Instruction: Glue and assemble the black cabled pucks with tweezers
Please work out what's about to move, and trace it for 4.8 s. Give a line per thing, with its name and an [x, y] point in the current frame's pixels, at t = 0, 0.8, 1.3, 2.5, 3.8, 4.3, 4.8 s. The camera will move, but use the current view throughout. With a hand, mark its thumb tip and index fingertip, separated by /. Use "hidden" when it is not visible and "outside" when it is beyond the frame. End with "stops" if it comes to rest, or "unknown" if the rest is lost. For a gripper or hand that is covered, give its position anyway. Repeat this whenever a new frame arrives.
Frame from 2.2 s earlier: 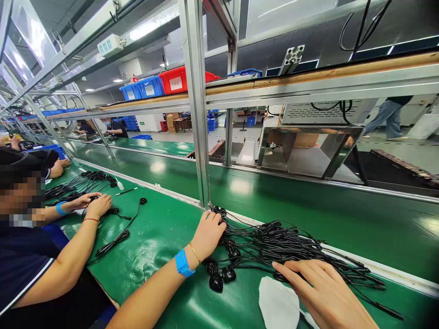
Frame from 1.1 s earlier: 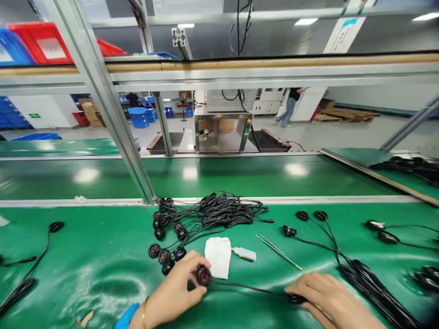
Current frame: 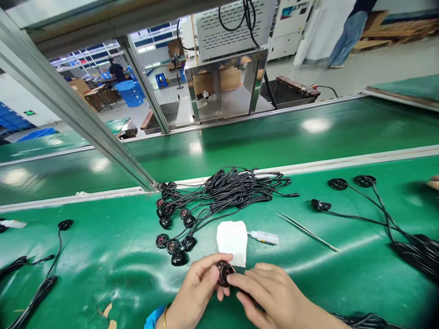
left hand: [219, 268]/[230, 256] [220, 265]/[225, 249] [223, 269]/[229, 253] [225, 270]/[228, 254] [221, 265]/[230, 258] [228, 276]/[233, 263] [223, 268]/[228, 254]
right hand: [245, 290]/[229, 282] [241, 283]/[231, 262] [246, 272]/[241, 276] [243, 274]/[245, 285] [246, 276]/[238, 276] [244, 281]/[239, 281] [245, 275]/[246, 284]

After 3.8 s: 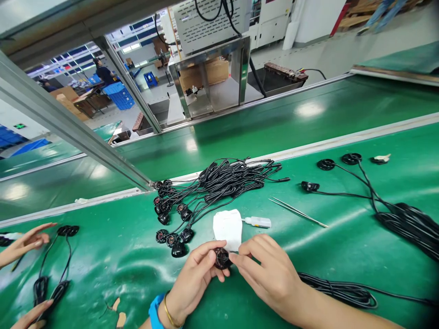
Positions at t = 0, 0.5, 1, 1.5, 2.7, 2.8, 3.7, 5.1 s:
left hand: [216, 251]/[225, 244] [223, 260]/[228, 248] [219, 253]/[223, 241] [222, 255]/[226, 240] [228, 259]/[227, 241] [228, 259]/[229, 244] [228, 263]/[229, 242] unknown
right hand: [239, 258]/[232, 259] [237, 263]/[234, 264] [239, 257]/[240, 265] [237, 257]/[239, 267] [234, 256]/[243, 270] [233, 258]/[242, 272] [236, 258]/[237, 268] unknown

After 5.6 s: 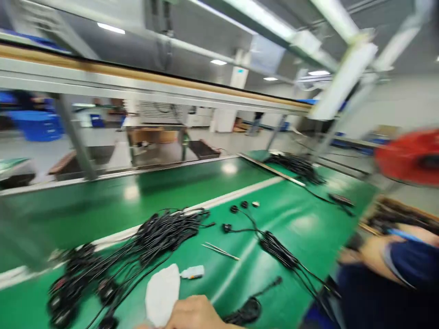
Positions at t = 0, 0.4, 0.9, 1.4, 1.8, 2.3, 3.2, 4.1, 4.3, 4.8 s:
small glue bottle: [193, 272] [193, 272] [193, 272] [193, 272] [195, 270] [196, 264] [195, 271] [203, 275] [201, 289] [197, 307]
right hand: outside outside [171, 328]/outside outside [197, 271]/[195, 271] [194, 268]/[193, 261] [193, 276]/[191, 267] [201, 277]/[199, 273] [202, 293]/[196, 289] [198, 312]/[188, 305]

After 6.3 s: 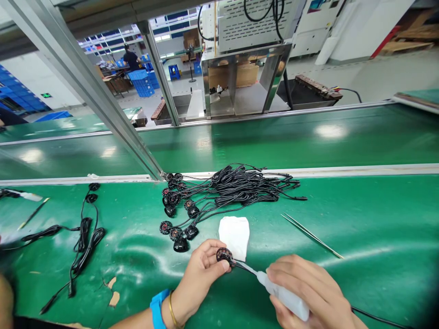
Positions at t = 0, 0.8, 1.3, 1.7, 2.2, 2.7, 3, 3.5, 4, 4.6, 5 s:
black puck with cable: [224, 257] [225, 257] [225, 258] [225, 258] [225, 258] [225, 258] [225, 260] [224, 261] [223, 258] [224, 262] [223, 266]
small glue bottle: [284, 295] [285, 299] [285, 300] [285, 301] [286, 302] [287, 301] [309, 238] [266, 238] stops
left hand: [232, 262]/[228, 249] [233, 264]/[228, 250] [233, 263]/[229, 249] [234, 265]/[229, 250] [234, 265]/[229, 250] [234, 266]/[229, 250] [234, 265]/[229, 251] [233, 268]/[228, 254] [232, 265]/[228, 251] [234, 268]/[230, 257] [225, 278]/[228, 260]
right hand: [277, 288]/[269, 279] [280, 291]/[270, 281] [279, 292]/[269, 282] [278, 292]/[269, 283] [279, 294]/[269, 284] [279, 291]/[271, 284] [299, 235]/[296, 228] [262, 238]/[260, 230] [239, 269]/[232, 264] [241, 270]/[236, 272] [240, 273]/[240, 279]

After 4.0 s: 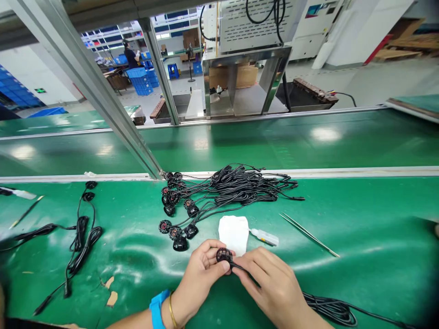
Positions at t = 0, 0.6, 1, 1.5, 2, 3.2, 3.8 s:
black puck with cable: [224, 257] [225, 261] [223, 265] [228, 261] [222, 260] [220, 264] [225, 269]
metal tweezers: [309, 235] [309, 235] [309, 235] [309, 235] [310, 227] [233, 267] [247, 266]
left hand: [233, 264]/[229, 250] [235, 267]/[231, 256] [226, 277]/[229, 259] [234, 268]/[230, 248] [233, 272]/[232, 252] [231, 275]/[238, 266] [233, 286]/[243, 270]
right hand: [240, 268]/[233, 263] [241, 269]/[237, 271] [241, 272]/[241, 278] [244, 268]/[243, 276] [305, 229]/[307, 230] [236, 268]/[226, 269] [246, 270]/[237, 277]

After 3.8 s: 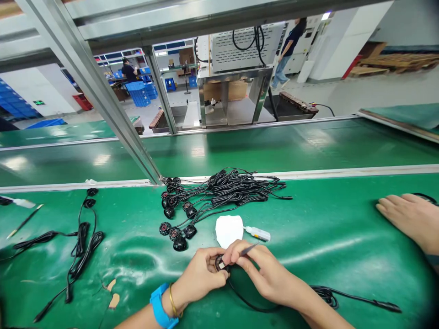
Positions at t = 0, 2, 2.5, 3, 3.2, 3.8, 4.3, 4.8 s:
black puck with cable: [222, 263] hidden hidden [218, 252] [217, 252] [220, 253] stops
metal tweezers: [240, 255] hidden hidden [284, 226] stops
left hand: [230, 278]/[238, 263] [193, 239]/[198, 228] [95, 219]/[108, 210] [225, 255]/[224, 242] [226, 256]/[223, 241] [221, 263]/[224, 250] [221, 262]/[227, 256] [221, 262]/[227, 253]

